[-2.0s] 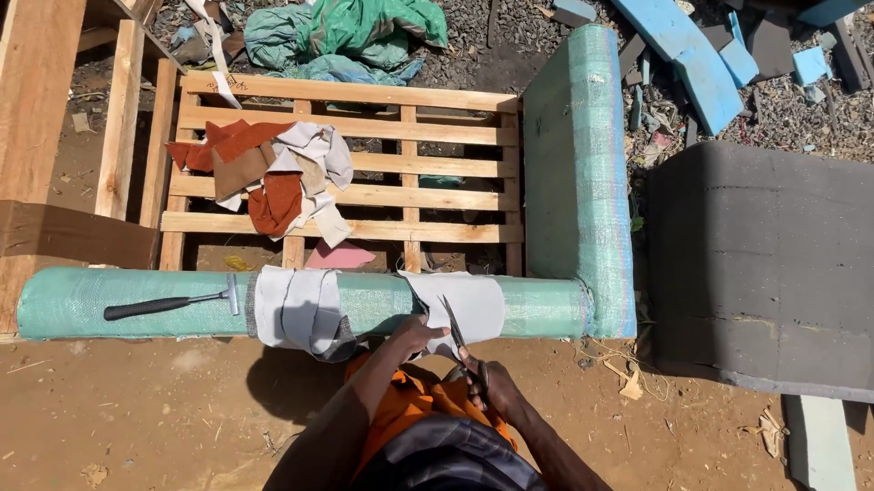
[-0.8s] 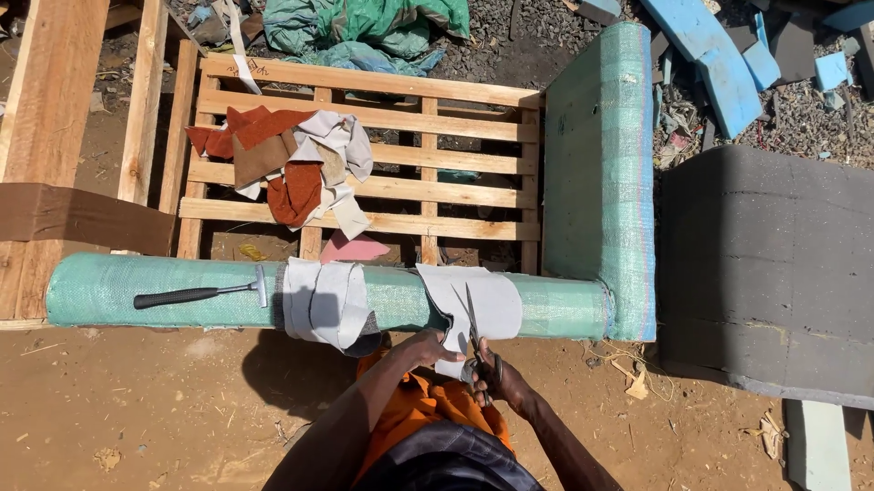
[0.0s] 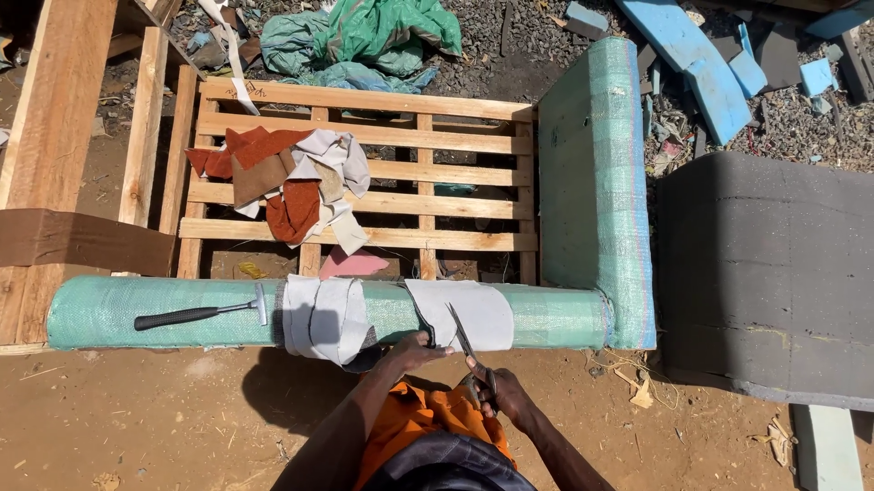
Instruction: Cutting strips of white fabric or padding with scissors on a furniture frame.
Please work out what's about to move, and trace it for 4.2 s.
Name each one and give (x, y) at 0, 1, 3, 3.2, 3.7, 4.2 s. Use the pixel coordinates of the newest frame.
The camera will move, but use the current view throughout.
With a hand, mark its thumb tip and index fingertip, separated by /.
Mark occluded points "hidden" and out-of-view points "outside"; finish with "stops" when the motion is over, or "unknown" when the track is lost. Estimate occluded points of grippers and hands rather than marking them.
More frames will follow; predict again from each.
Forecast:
black-handled scissors: (468, 353) (465, 348) (450, 346) (449, 333) (443, 324) (445, 311)
wide white fabric piece: (467, 314) (462, 316) (452, 320) (452, 318) (444, 321) (438, 315)
left hand: (455, 349)/(426, 333) (445, 317)/(422, 312) (416, 296)/(410, 294) (427, 297)/(404, 306) (419, 299)/(397, 300) (423, 293)/(399, 289)
right hand: (465, 360)/(479, 393) (466, 357)/(467, 392) (447, 352)/(457, 386) (453, 334)/(451, 375) (445, 327)/(447, 365) (447, 315)/(450, 352)

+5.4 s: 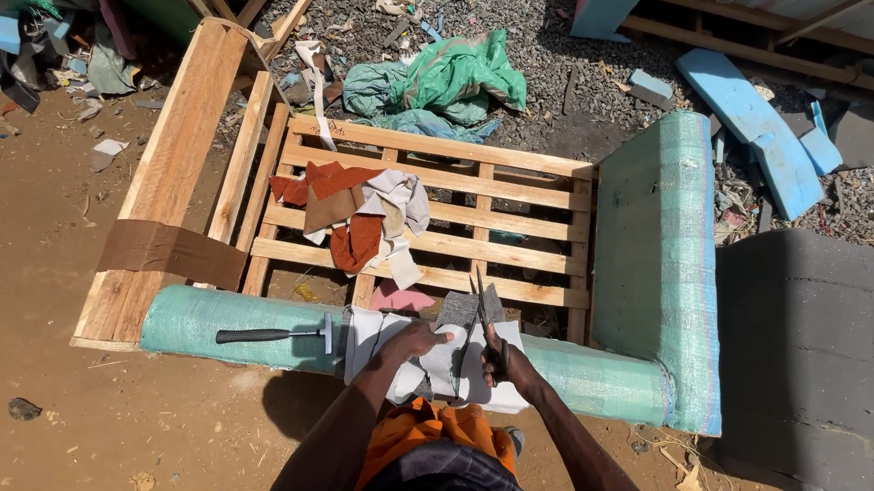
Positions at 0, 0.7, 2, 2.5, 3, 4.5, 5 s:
black-handled scissors: (486, 325) (535, 385) outside outside (629, 369) (649, 369) (693, 307)
wide white fabric piece: (485, 357) (498, 369) (494, 398) (509, 413) (526, 385) (561, 365) (568, 323)
white fabric strip: (445, 348) (436, 335) (444, 378) stops
left hand: (456, 335)/(434, 323) (477, 375)/(468, 381) (494, 474)/(480, 466) (509, 457)/(499, 438) (513, 318)/(504, 308) (549, 333)/(533, 324) (558, 321)/(543, 296)
right hand: (487, 325)/(484, 364) (536, 384)/(524, 419) outside outside (578, 404)/(589, 397) (584, 406)/(593, 391) (626, 334)/(651, 336)

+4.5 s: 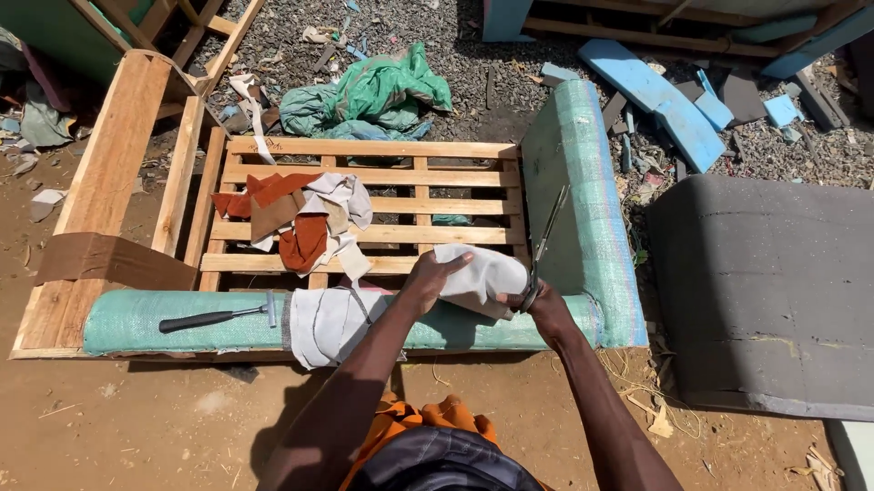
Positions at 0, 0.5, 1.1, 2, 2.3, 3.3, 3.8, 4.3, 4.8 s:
black-handled scissors: (538, 252) (565, 195) (547, 346) (554, 248) (533, 301) (537, 353) (526, 433) (491, 443) (487, 442)
wide white fabric piece: (479, 280) (475, 237) (477, 330) (476, 270) (447, 321) (457, 349) stops
left hand: (468, 257)/(458, 259) (460, 230)/(451, 219) (460, 332)/(443, 326) (451, 249)/(431, 250) (438, 326)/(416, 333) (443, 393)/(432, 394) (455, 396)/(437, 400) (455, 401)/(449, 405) (460, 407)/(453, 409)
right hand: (491, 295)/(500, 284) (519, 231)/(540, 230) (510, 360)/(518, 371) (514, 270)/(532, 275) (498, 329)/(515, 333) (507, 386)/(517, 386) (527, 445)/outside (498, 446)/(497, 479) (489, 451)/outside

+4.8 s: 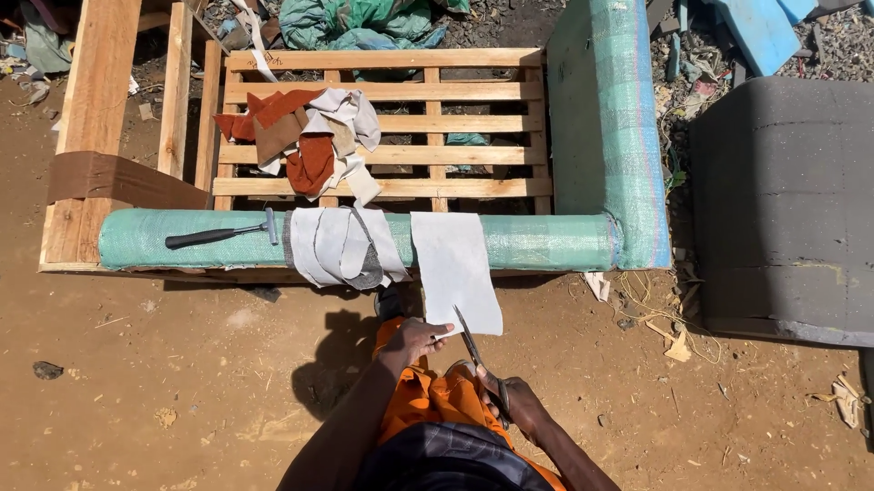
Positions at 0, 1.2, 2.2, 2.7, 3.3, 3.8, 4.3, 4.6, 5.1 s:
black-handled scissors: (477, 359) (470, 324) (466, 319) (462, 308) (460, 303) (461, 309) (452, 294) (450, 295) (443, 287)
wide white fabric piece: (455, 270) (456, 258) (459, 260) (456, 255) stops
left hand: (456, 326)/(450, 329) (457, 335)/(436, 322) (461, 297)/(435, 297) (460, 302)/(436, 296) (458, 312)/(436, 298) (453, 273)/(433, 283) (453, 281)/(432, 284) stops
right hand: (477, 366)/(487, 405) (472, 325)/(472, 372) (470, 319)/(470, 365) (465, 305)/(471, 347) (459, 303)/(474, 336) (463, 309)/(475, 343) (456, 295)/(460, 342) (448, 299)/(460, 338) (448, 286)/(449, 330)

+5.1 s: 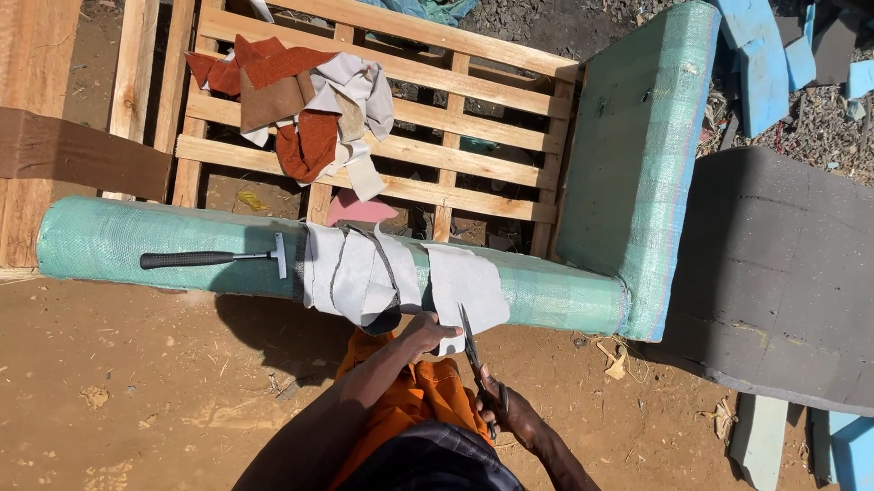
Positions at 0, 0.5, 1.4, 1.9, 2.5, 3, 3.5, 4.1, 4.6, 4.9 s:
black-handled scissors: (475, 361) (472, 351) (471, 359) (469, 339) (471, 336) (477, 333) (478, 314) (486, 319) (479, 315) (479, 315)
left hand: (464, 329)/(435, 319) (464, 336)/(435, 318) (457, 346)/(434, 321) (454, 353)/(438, 322) (455, 322)/(434, 307) (461, 292)/(434, 287) (458, 300)/(425, 289) (465, 292)/(430, 287) (463, 298)/(426, 288) (450, 291)/(424, 273)
right hand: (484, 366)/(475, 407) (475, 358)/(481, 397) (484, 364)/(473, 408) (477, 353)/(466, 393) (481, 342)/(478, 377) (485, 329)/(469, 371) (480, 319)/(478, 357) (493, 320)/(481, 363) (486, 319)/(480, 359) (486, 320)/(481, 353)

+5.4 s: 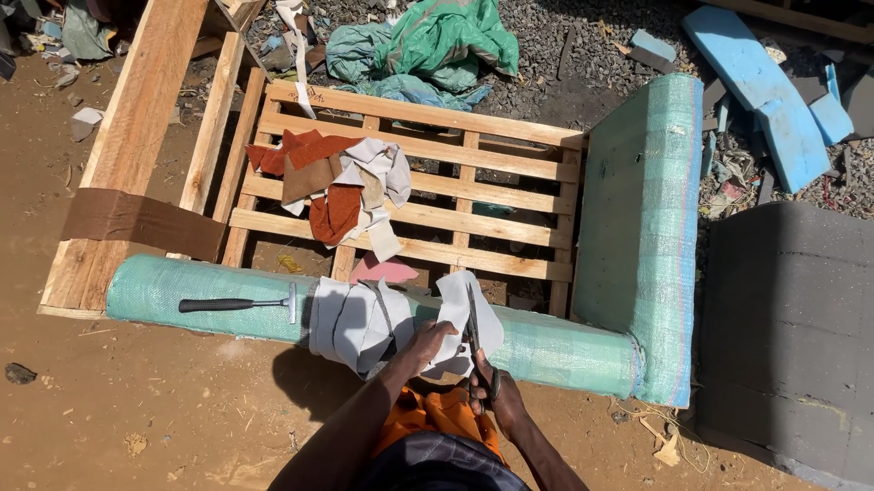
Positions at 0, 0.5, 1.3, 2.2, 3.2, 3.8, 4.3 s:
black-handled scissors: (475, 341) (479, 331) (489, 302) (522, 348) (526, 436) outside outside
wide white fabric piece: (471, 321) (475, 321) (480, 303) (453, 327) (453, 327) (454, 366) (473, 416)
white fabric strip: hidden (453, 320) (458, 303) (402, 304) (399, 335) stops
left hand: (456, 327)/(447, 330) (458, 328)/(443, 323) (463, 317)/(449, 310) (403, 273)/(379, 270) (422, 427)/(417, 417) (462, 420)/(440, 415) (468, 433)/(463, 438)
right hand: (478, 349)/(472, 385) (493, 328)/(467, 364) (509, 295)/(480, 329) (531, 340)/(513, 369) (534, 440)/(511, 466) outside outside

